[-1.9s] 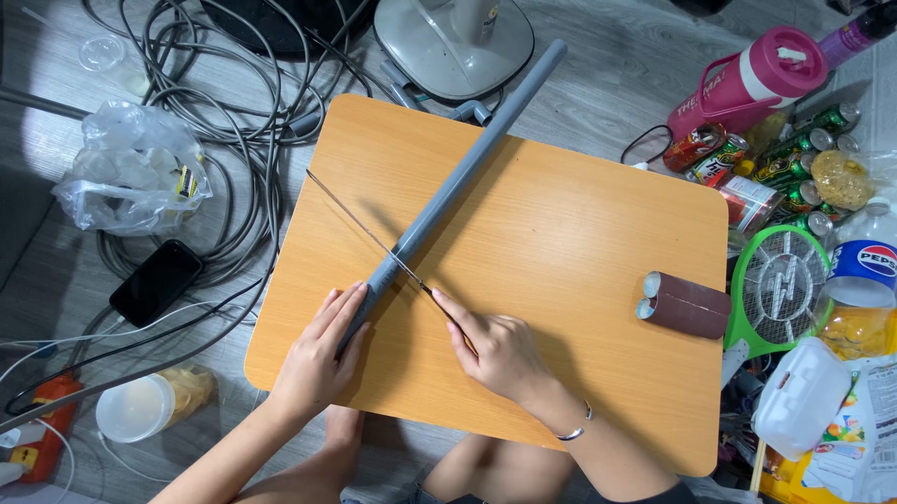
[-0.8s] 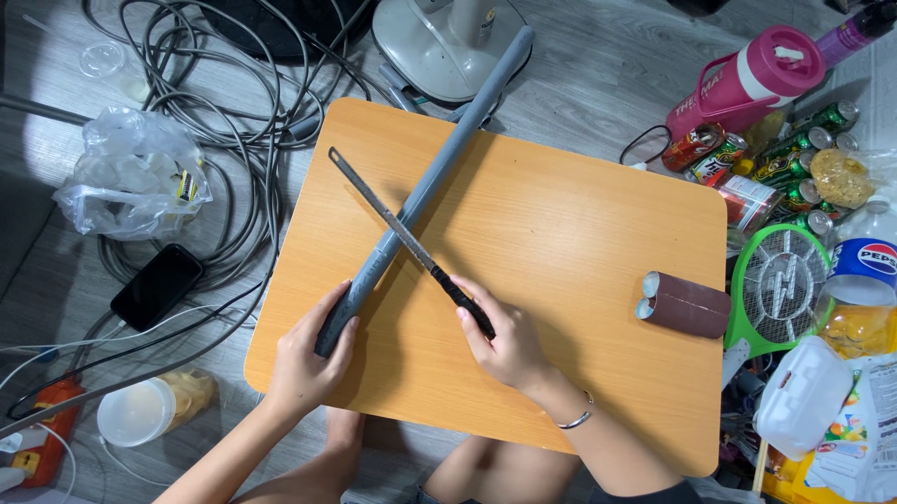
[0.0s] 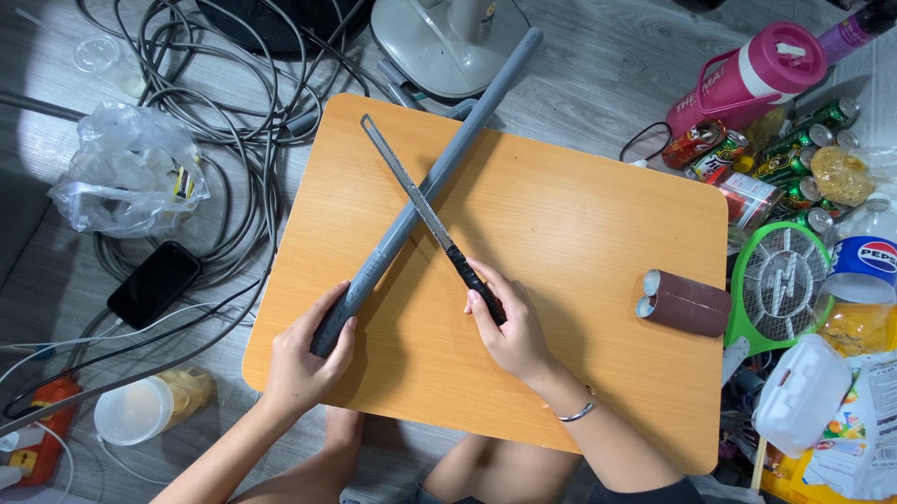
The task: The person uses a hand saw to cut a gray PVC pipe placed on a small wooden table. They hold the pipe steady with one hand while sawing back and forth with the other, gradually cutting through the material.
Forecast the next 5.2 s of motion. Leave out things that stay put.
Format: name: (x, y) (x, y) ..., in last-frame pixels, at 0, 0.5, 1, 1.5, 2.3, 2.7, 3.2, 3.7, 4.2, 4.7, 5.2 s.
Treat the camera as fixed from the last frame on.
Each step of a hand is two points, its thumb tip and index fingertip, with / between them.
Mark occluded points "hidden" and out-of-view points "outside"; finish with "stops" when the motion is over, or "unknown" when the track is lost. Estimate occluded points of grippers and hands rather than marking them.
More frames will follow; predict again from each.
black-handled hand saw: (433, 223) (430, 227) (427, 227) (464, 207) (396, 257) (430, 225) (391, 254) (392, 261) (440, 223) (390, 260) (390, 265)
left hand: (351, 324)/(345, 288) (350, 325)/(345, 287) (352, 325)/(346, 289) (351, 327)/(348, 291) (351, 327)/(347, 292) (350, 326)/(346, 290) (352, 326)/(347, 289) (351, 327)/(348, 290) (352, 328)/(347, 289) (351, 326)/(346, 290) (359, 336)/(361, 299)
right hand: (473, 295)/(468, 263) (469, 298)/(465, 266) (472, 298)/(468, 266) (488, 280)/(489, 253) (453, 322)/(442, 291) (470, 302)/(468, 268) (453, 323)/(441, 295) (451, 322)/(439, 295) (476, 296)/(474, 264) (451, 324)/(437, 296) (445, 325)/(427, 301)

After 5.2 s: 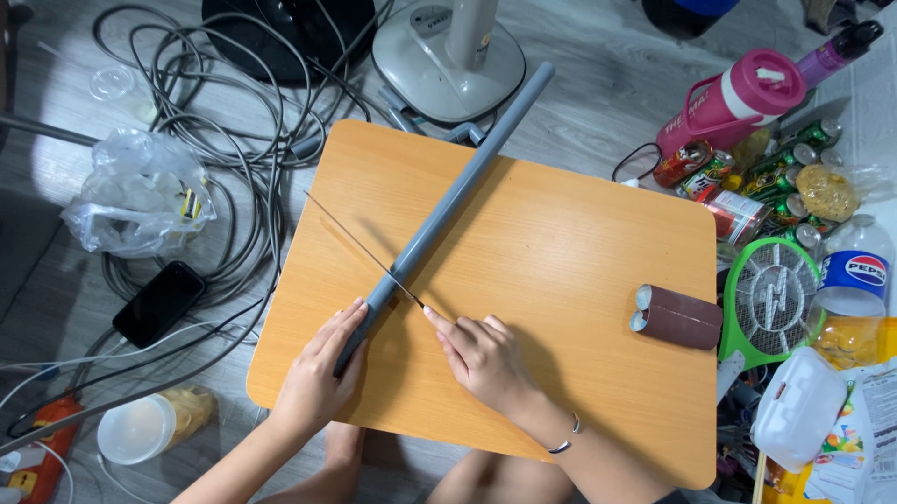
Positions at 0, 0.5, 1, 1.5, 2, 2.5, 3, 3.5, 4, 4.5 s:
gray PVC pipe: (439, 220) (433, 211) (404, 205) (429, 214) (463, 225) (421, 217) (397, 210) (425, 226) (440, 233) (406, 216)
left hand: (363, 346)/(365, 310) (356, 340)/(357, 299) (352, 341)/(347, 298) (361, 347)/(356, 303) (373, 358)/(376, 317) (359, 349)/(357, 306) (349, 346)/(343, 303) (356, 354)/(353, 312) (363, 357)/(364, 317) (350, 346)/(347, 311)

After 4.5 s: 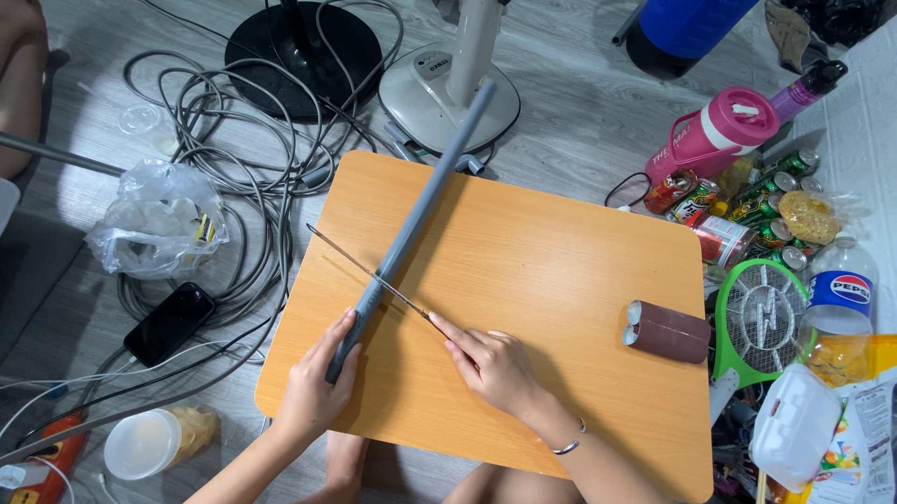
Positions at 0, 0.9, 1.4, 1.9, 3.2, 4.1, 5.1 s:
gray PVC pipe: (409, 231) (429, 241) (438, 244) (438, 244) (410, 229) (405, 230) (434, 239)

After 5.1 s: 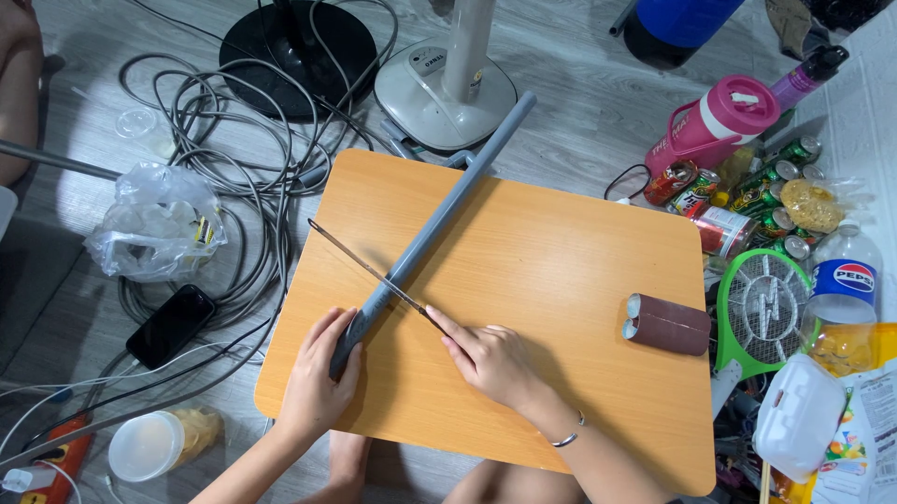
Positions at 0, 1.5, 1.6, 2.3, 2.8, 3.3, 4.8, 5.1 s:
gray PVC pipe: (429, 234) (426, 236) (438, 241) (420, 231) (424, 235) (435, 230) (429, 226) (433, 214)
left hand: (356, 349)/(352, 313) (363, 355)/(356, 318) (367, 359)/(362, 320) (355, 351)/(350, 314) (358, 352)/(353, 314) (360, 345)/(356, 312) (361, 338)/(355, 303) (373, 322)/(352, 303)
right hand: (449, 339)/(432, 310) (451, 343)/(433, 313) (448, 344)/(432, 313) (455, 342)/(430, 312) (449, 343)/(430, 310) (448, 340)/(443, 306) (456, 337)/(463, 347) (455, 337)/(460, 347)

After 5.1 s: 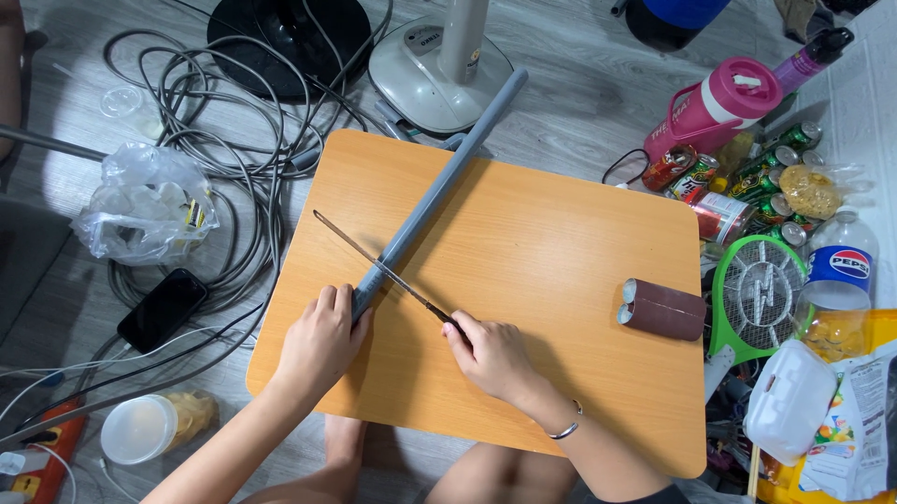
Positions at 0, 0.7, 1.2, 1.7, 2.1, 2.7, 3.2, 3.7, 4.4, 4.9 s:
gray PVC pipe: (429, 203) (437, 197) (440, 197) (437, 193) (436, 192) (437, 203) (442, 207) (453, 199) (452, 196) (455, 204)
black-handled hand saw: (398, 280) (402, 270) (398, 268) (413, 250) (401, 267) (401, 274) (404, 280) (393, 265) stops
left hand: (367, 314)/(345, 294) (379, 306)/(364, 290) (375, 307)/(359, 275) (372, 307)/(356, 278) (372, 306)/(359, 278) (376, 309)/(366, 281) (375, 312)/(368, 286) (383, 312)/(375, 275) stops
right hand: (450, 329)/(455, 339) (452, 322)/(456, 325) (451, 318)/(442, 292) (459, 312)/(455, 287) (452, 319)/(449, 310) (449, 329)/(456, 322) (448, 332)/(456, 320) (432, 303)/(444, 310) stops

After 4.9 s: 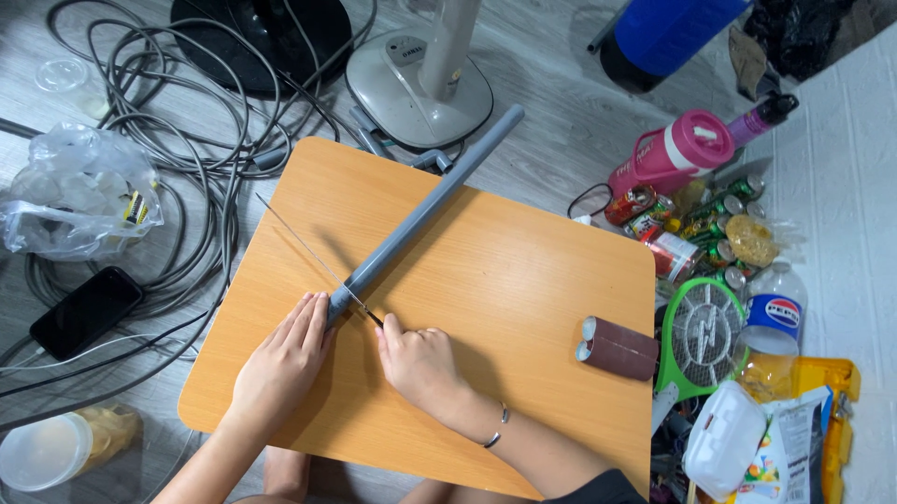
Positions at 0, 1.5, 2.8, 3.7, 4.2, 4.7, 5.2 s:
black-handled hand saw: (338, 280) (346, 282) (380, 327) (365, 306) (362, 303) (362, 303) (358, 297)
right hand: (380, 330)/(390, 331) (386, 346)/(397, 348) (417, 385)/(439, 393) (404, 376)/(413, 364) unknown

